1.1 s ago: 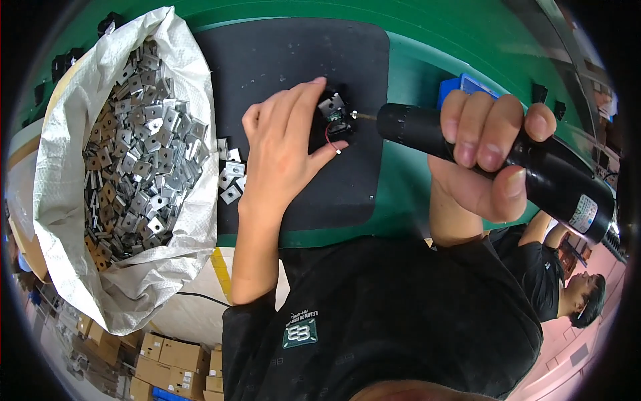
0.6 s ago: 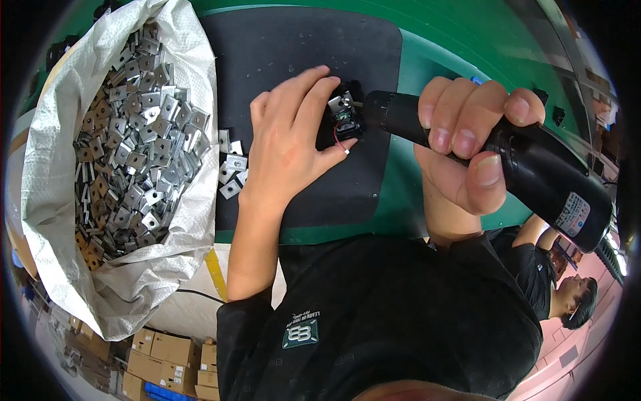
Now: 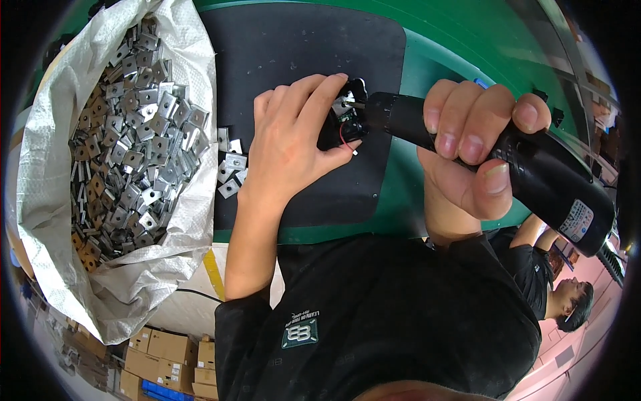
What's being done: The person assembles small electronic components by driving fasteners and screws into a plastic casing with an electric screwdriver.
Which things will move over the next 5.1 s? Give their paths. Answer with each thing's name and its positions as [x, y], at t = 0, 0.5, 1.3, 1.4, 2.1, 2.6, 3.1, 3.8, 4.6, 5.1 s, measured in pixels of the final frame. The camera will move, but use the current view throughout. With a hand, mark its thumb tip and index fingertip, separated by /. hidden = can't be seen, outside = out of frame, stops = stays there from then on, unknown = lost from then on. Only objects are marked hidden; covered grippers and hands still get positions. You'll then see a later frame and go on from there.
black electric screwdriver: [498, 152] [485, 150] [472, 196] [472, 196] [396, 102] [379, 123] [473, 157] [487, 168] [488, 166] [491, 138]
black plastic casing with metal bracket: [345, 113] [344, 115] [331, 105] [335, 104] [335, 59] [335, 24] outside [519, 50] stops
left hand: [346, 142]/[344, 82] [345, 142]/[344, 82] [339, 131]/[333, 77] [340, 128]/[336, 74] [318, 103]/[299, 49] [325, 46]/outside [372, 14]/outside unknown
right hand: [491, 195]/[533, 107] [473, 192]/[508, 135] [436, 185]/[464, 169] [434, 187]/[460, 171] [385, 156]/[381, 109] [374, 167]/[352, 97] [449, 176]/[469, 141] [464, 164]/[493, 141] [458, 163]/[492, 143] [467, 149]/[489, 116]

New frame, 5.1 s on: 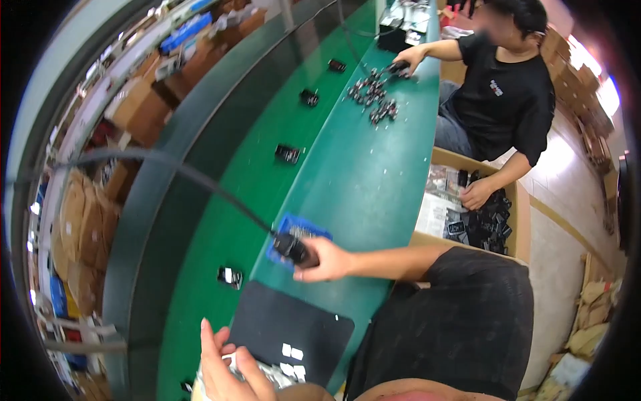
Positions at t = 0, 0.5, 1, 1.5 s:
black electric screwdriver: [297, 252] [242, 200] [244, 196] [255, 190]
left hand: [237, 348]/[203, 322] [271, 212]/[236, 183] [286, 193]/[257, 173] [284, 186]/[254, 162]
right hand: [297, 280]/[283, 255] [248, 233]/[221, 212] [247, 226]/[225, 222] [247, 211]/[226, 202]

